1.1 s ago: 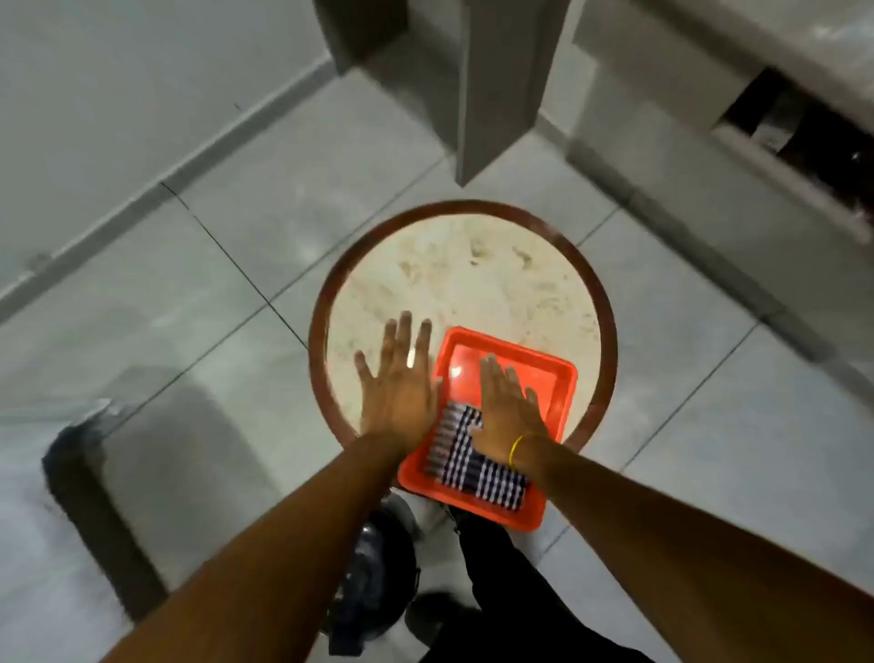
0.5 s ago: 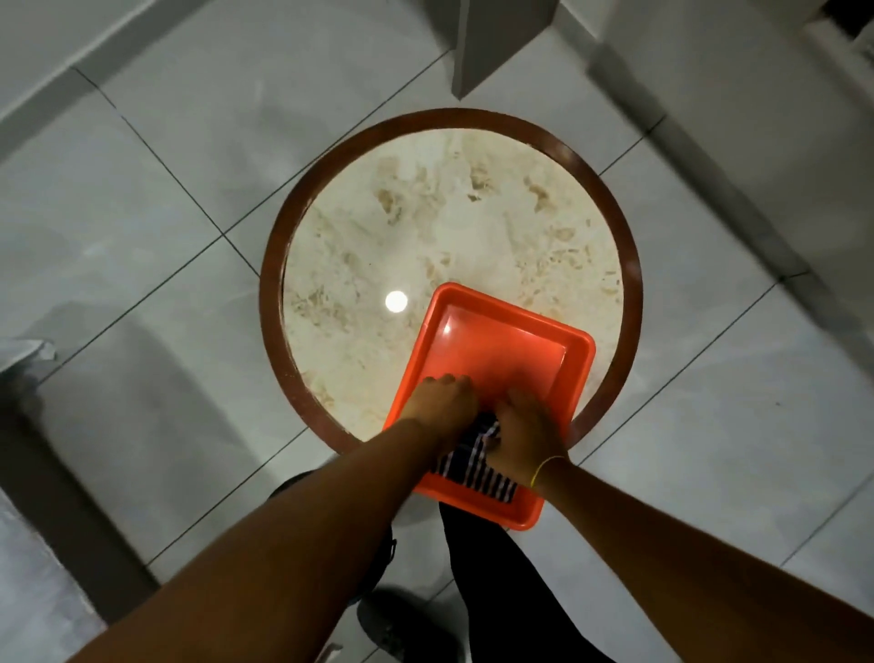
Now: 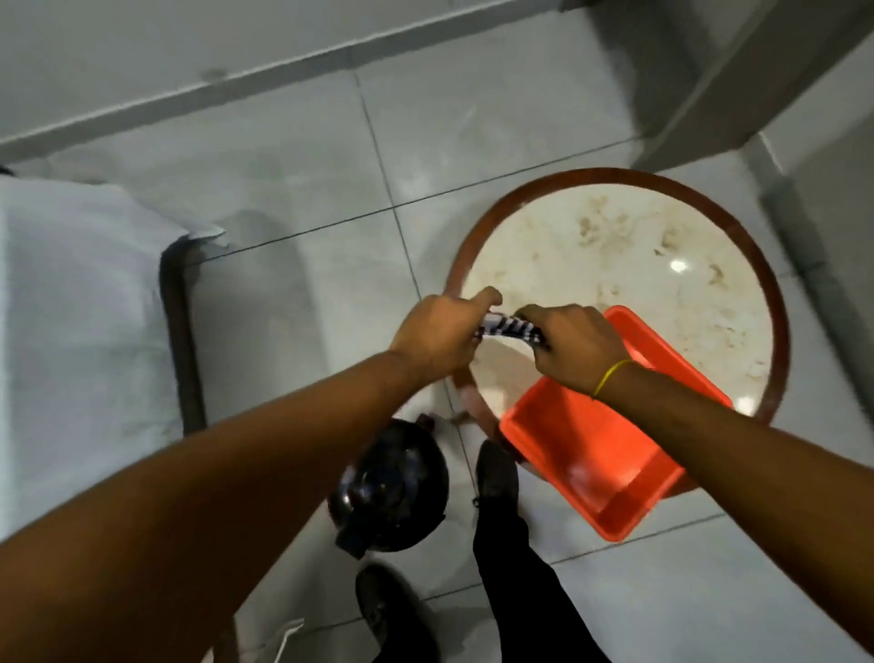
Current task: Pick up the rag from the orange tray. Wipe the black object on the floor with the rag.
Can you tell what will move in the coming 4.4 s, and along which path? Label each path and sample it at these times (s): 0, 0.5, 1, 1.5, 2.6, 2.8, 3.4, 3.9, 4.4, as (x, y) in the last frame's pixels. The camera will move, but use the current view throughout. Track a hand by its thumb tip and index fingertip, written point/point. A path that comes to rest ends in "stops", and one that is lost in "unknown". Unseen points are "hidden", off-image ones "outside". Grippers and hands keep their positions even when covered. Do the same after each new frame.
black and white checkered rag: (509, 328) (338, 448) (337, 472) (335, 506) (385, 491) (363, 503) (380, 516) (371, 460) (370, 498)
left hand: (476, 335)/(494, 299) (337, 472)/(345, 443) (330, 547)/(357, 548) (327, 548)/(343, 549) stops
right hand: (538, 345)/(522, 326) (373, 454)/(356, 432) (336, 471)/(346, 441) (353, 529)/(326, 509) (380, 481)/(435, 472) (388, 518)/(388, 464) (418, 539)/(396, 558) (359, 447)/(373, 417) (407, 523)/(373, 531)

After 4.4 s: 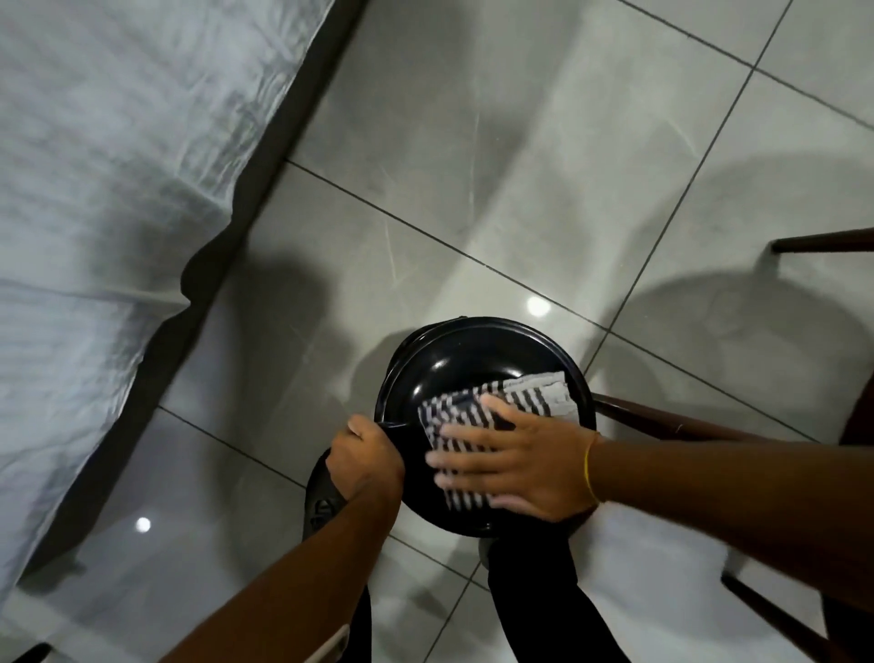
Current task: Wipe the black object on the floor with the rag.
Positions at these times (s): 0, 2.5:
black and white checkered rag: (492, 431) (460, 479)
left hand: (351, 426)/(377, 447) (370, 393)/(374, 413)
right hand: (489, 493)/(439, 462) (501, 463)/(503, 485)

